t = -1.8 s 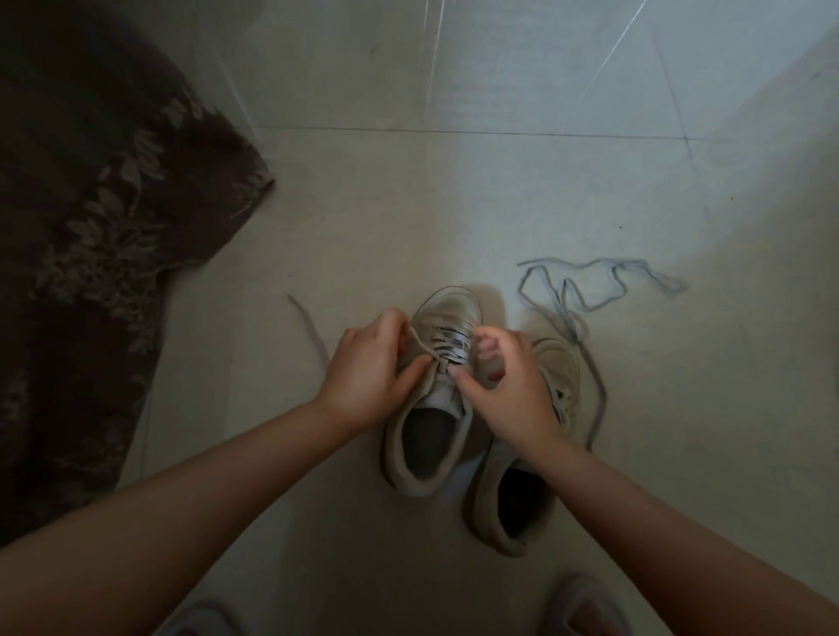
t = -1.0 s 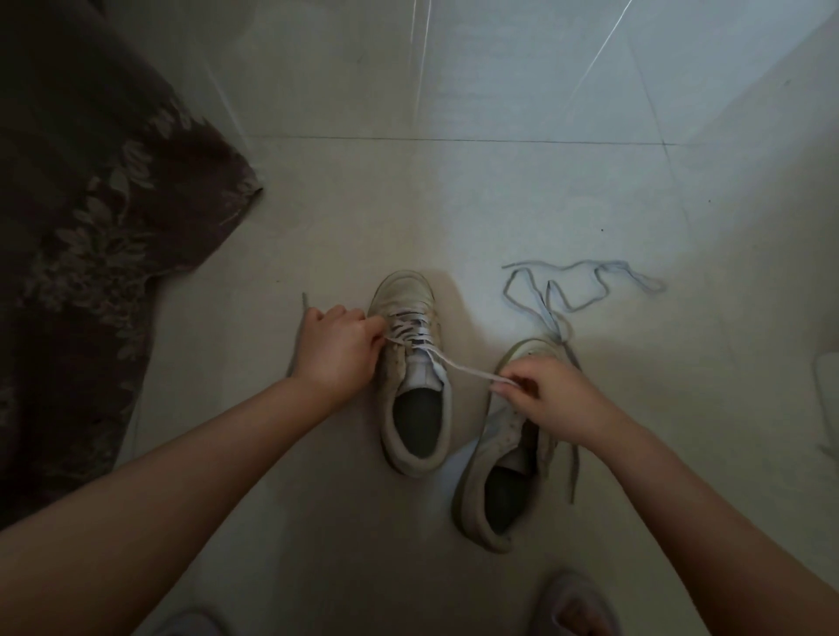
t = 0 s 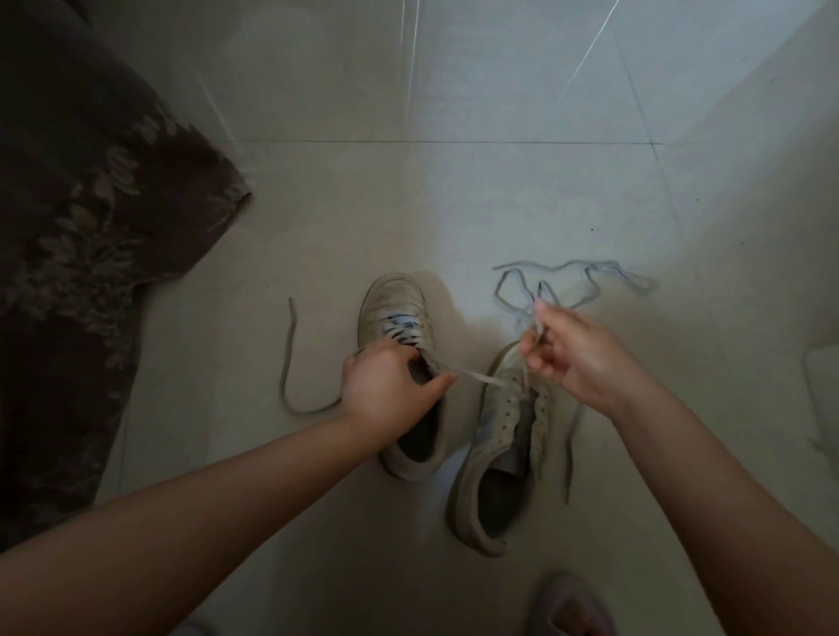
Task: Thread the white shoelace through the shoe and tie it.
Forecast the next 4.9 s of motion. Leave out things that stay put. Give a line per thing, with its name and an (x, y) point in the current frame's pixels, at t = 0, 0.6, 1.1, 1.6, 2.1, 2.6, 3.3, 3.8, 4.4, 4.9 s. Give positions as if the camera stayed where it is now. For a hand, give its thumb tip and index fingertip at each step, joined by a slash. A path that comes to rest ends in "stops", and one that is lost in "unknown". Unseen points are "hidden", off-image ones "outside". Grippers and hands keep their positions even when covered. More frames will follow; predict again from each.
off-white sneaker: (404, 375) (405, 378) (405, 376) (403, 375) (410, 372) (420, 358) (425, 358) (418, 360) (424, 353) (416, 353)
white shoelace: (412, 336) (408, 331) (411, 332) (409, 335) (411, 332) (422, 321) (431, 316) (419, 319) (427, 317) (427, 312)
left hand: (453, 365)/(420, 370) (423, 374)/(420, 371) (431, 373)/(419, 377) (414, 376)/(427, 374) (409, 355)/(412, 362) (403, 357)/(390, 361) (436, 354)/(434, 347) (408, 342)/(400, 347) (388, 345)/(379, 350) (384, 323)/(380, 344)
right hand: (531, 304)/(528, 324) (444, 342)/(437, 340) (439, 352)/(433, 345) (430, 361)/(423, 353) (433, 376)/(439, 359) (446, 361)/(464, 343) (451, 360)/(468, 328) (451, 356)/(465, 318) (450, 357)/(455, 330) (418, 356)/(413, 355)

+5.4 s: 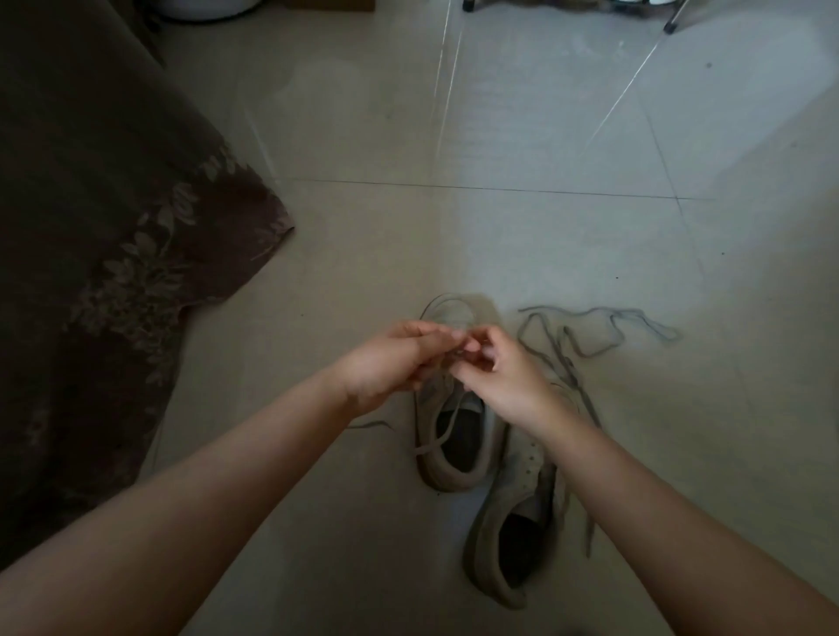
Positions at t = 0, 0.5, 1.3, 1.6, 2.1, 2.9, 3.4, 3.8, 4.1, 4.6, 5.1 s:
white shoelace: (459, 355) (465, 351) (456, 346) (456, 345) (459, 347) (468, 367) (476, 371) (475, 369) (483, 361) (497, 367) (489, 363)
left hand: (461, 329)/(472, 354) (453, 331)/(461, 342) (431, 363)/(437, 355) (441, 370)/(438, 369) (457, 375)/(446, 374) (456, 374)/(445, 367) (450, 379)/(448, 350) (471, 407)/(449, 388) (518, 406)/(505, 388) (498, 369)/(490, 371) (497, 311)/(480, 297)
right hand: (444, 360)/(452, 348) (472, 322)/(463, 326) (468, 387)/(462, 383) (449, 383)/(446, 375) (457, 378)/(453, 382) (531, 392)/(533, 408) (572, 334)/(594, 365) (581, 333)/(575, 367) (506, 372)/(508, 393) (523, 377)/(524, 393) (501, 394)/(522, 416)

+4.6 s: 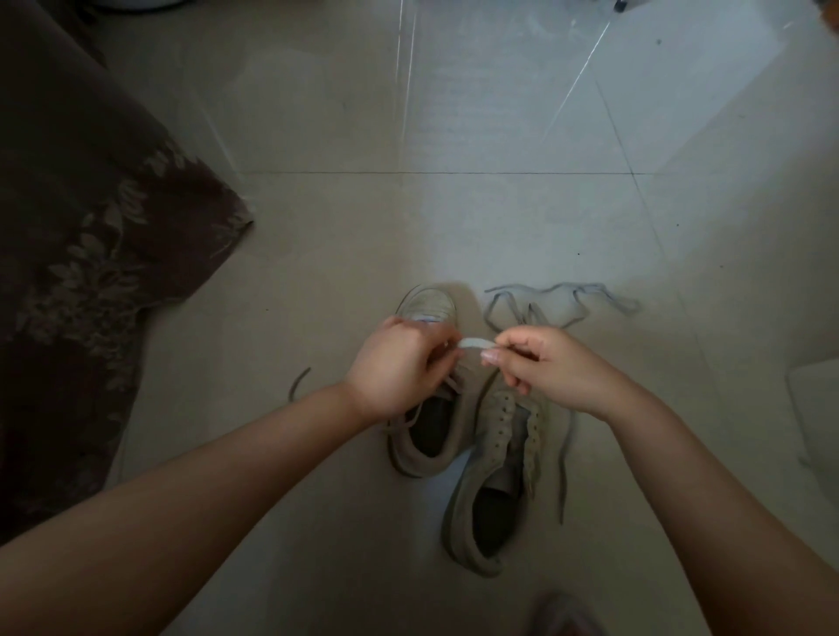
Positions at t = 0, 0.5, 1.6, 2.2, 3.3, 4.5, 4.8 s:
white shoelace: (459, 345) (451, 342) (440, 338) (437, 341) (435, 363) (441, 352) (438, 344)
left hand: (460, 347)/(452, 350) (453, 290)/(436, 277) (461, 372)/(449, 384) (451, 381)/(445, 394) (379, 347)/(376, 351) (359, 410)/(345, 401) (443, 351)/(451, 322)
right hand: (484, 353)/(486, 369) (466, 372)/(488, 392) (476, 372)/(473, 366) (468, 382)/(464, 379) (456, 389)/(464, 367) (470, 385)/(466, 363) (478, 381)/(460, 361)

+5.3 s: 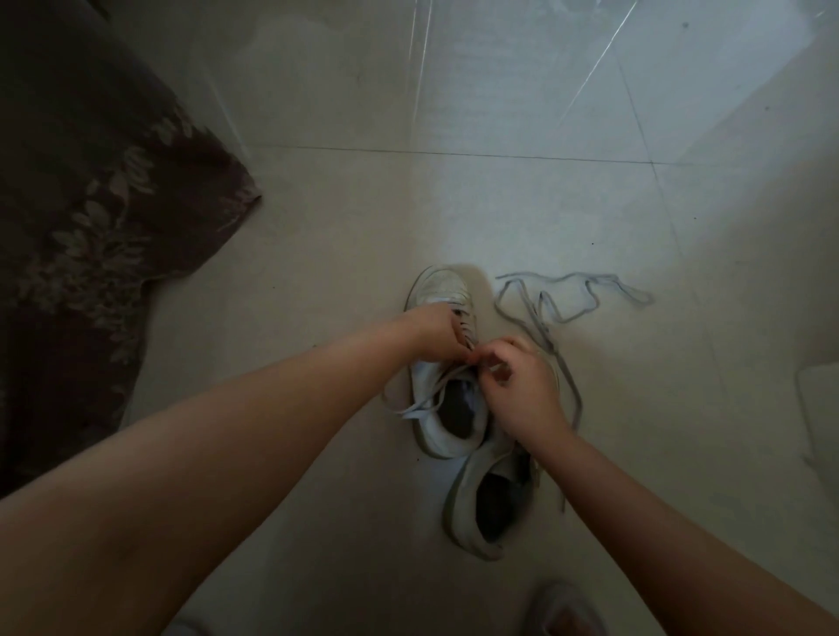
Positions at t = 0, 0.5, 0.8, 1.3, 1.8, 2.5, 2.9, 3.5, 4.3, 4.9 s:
white shoelace: (460, 330) (452, 324) (448, 326) (426, 312) (447, 323) (445, 326) (445, 326) (442, 325) (445, 325) (450, 332)
left hand: (477, 354)/(458, 353) (446, 232)/(435, 248) (399, 228)/(412, 234) (387, 270)/(389, 268) (450, 350)/(454, 339) (427, 349)/(423, 341) (426, 350)/(422, 344) (435, 349)/(424, 348) (425, 330)/(404, 309) (428, 335)/(416, 310)
right hand: (486, 370)/(468, 359) (483, 372)/(473, 365) (482, 371)/(472, 366) (422, 321)/(417, 324) (445, 307)/(440, 303) (457, 370)/(454, 367) (444, 364)/(439, 360) (437, 361)/(432, 362) (479, 342)/(484, 355) (500, 336)/(520, 359)

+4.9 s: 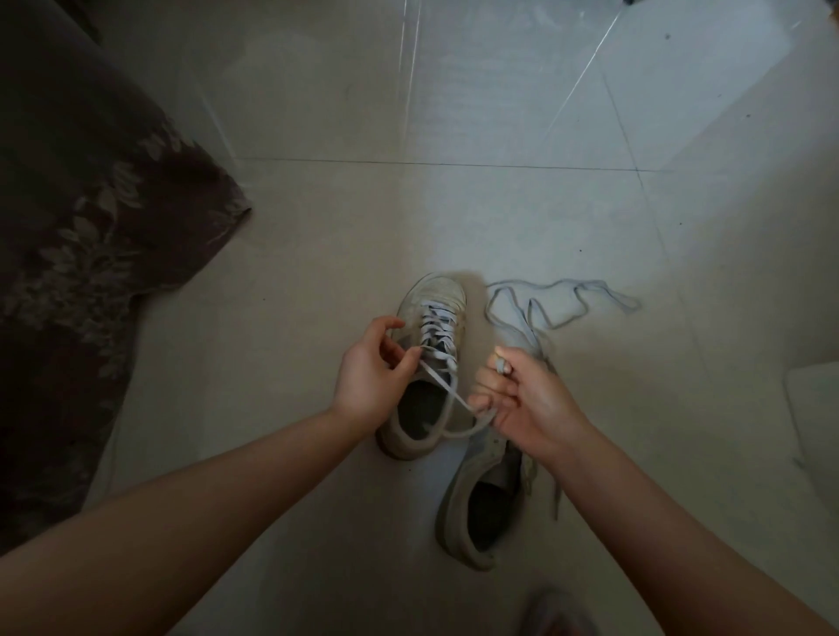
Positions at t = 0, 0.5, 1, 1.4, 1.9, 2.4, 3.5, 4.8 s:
off-white sneaker: (425, 366) (425, 366) (425, 366) (425, 366) (428, 364) (415, 341) (389, 302) (389, 302)
white shoelace: (439, 341) (437, 343) (441, 335) (437, 338) (439, 342) (425, 318) (394, 277) (394, 277)
off-white sneaker: (494, 460) (494, 460) (494, 460) (494, 460) (494, 460) (494, 460) (506, 456) (516, 424)
white shoelace: (541, 309) (541, 309) (541, 309) (541, 309) (541, 309) (541, 309) (557, 301) (556, 303)
left hand: (418, 344)/(405, 320) (401, 402)/(367, 412) (456, 315)/(470, 325) (433, 373)/(437, 366) (426, 438)/(422, 398) (410, 418)/(390, 398) (516, 399)/(491, 373) (524, 373)/(524, 368)
right hand: (488, 345)/(507, 368) (478, 342)/(466, 350) (467, 317)/(434, 315) (439, 369)/(435, 347) (431, 436)/(428, 423) (412, 420)/(418, 399) (572, 362)/(573, 369) (556, 363)/(557, 357)

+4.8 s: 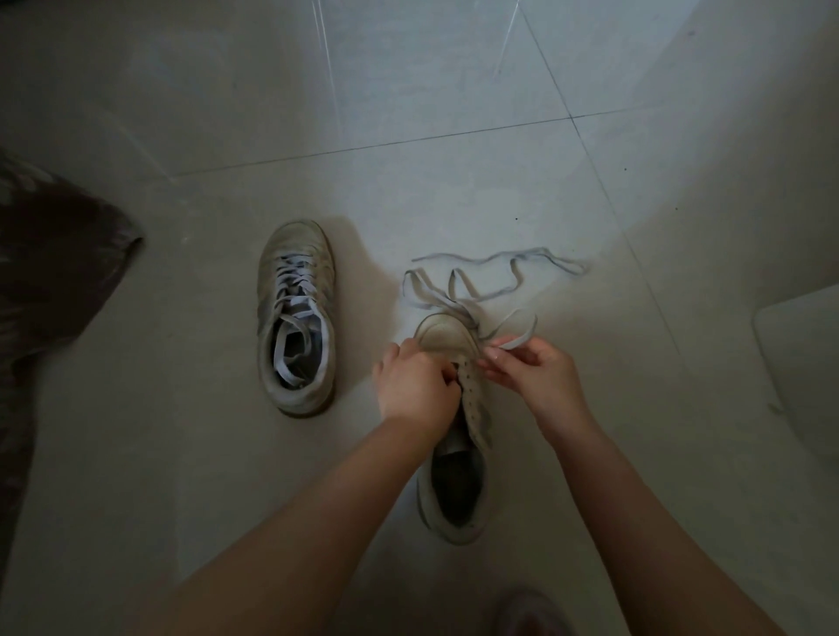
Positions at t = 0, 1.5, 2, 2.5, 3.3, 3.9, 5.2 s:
white shoelace: (476, 288) (470, 291) (467, 290) (460, 291) (459, 294) (454, 281) (441, 293)
left hand: (456, 370)/(458, 363) (457, 361)/(460, 351) (453, 364)/(452, 367) (417, 393)/(410, 400) (465, 454)/(436, 348) (462, 410)/(466, 399) (431, 338)/(425, 333)
right hand: (491, 353)/(491, 346) (464, 357)/(469, 353) (463, 363)/(477, 351) (455, 369)/(476, 347) (453, 375)/(445, 380) (447, 262)/(446, 264) (440, 324)/(434, 318)

